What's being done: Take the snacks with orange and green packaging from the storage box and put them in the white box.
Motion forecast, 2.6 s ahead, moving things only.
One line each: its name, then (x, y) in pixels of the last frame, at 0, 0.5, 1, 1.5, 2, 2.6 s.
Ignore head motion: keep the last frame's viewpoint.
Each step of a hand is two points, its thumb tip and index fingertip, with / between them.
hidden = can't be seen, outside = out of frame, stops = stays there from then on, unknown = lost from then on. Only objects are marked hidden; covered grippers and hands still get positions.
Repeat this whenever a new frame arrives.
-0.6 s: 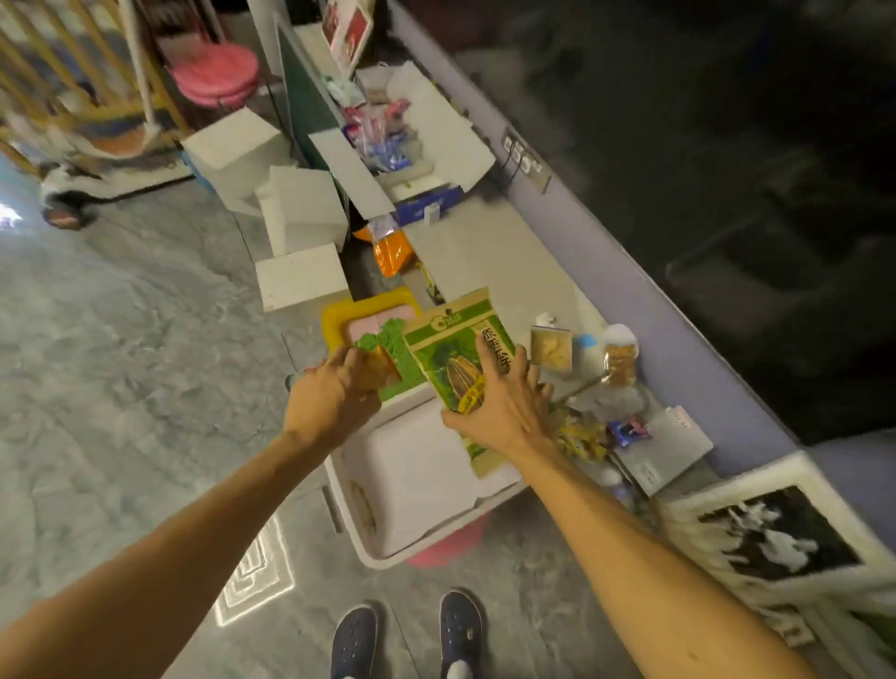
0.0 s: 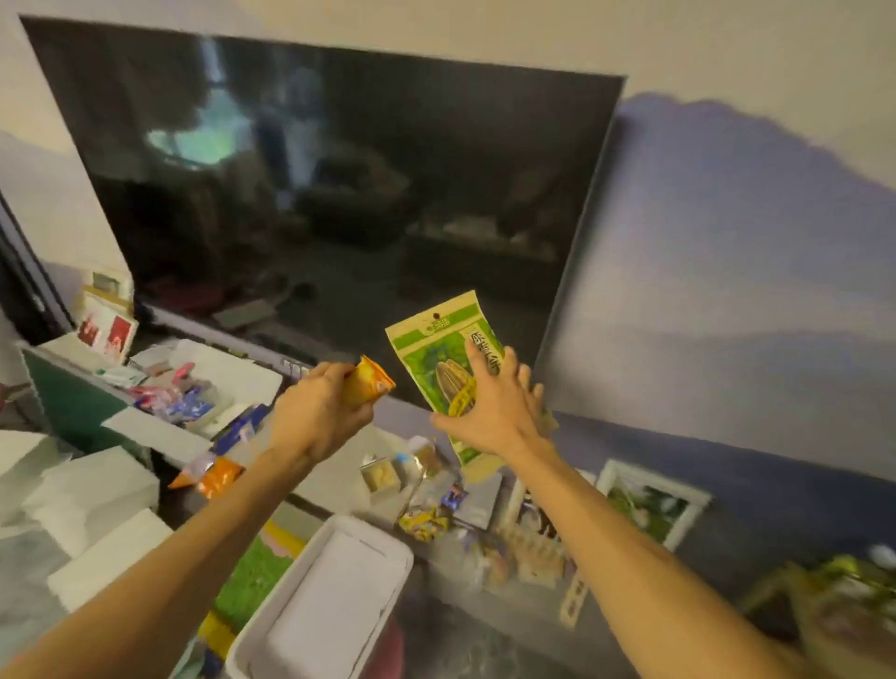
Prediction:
green sunflower seed bag: (459, 381) outside outside outside outside outside
small orange snack packet: (364, 384) (778, 446) outside outside outside outside
left hand: (378, 403)/(357, 367) (787, 484)/(769, 417) outside outside outside outside
right hand: (429, 413)/(475, 334) (880, 530)/outside outside outside outside outside

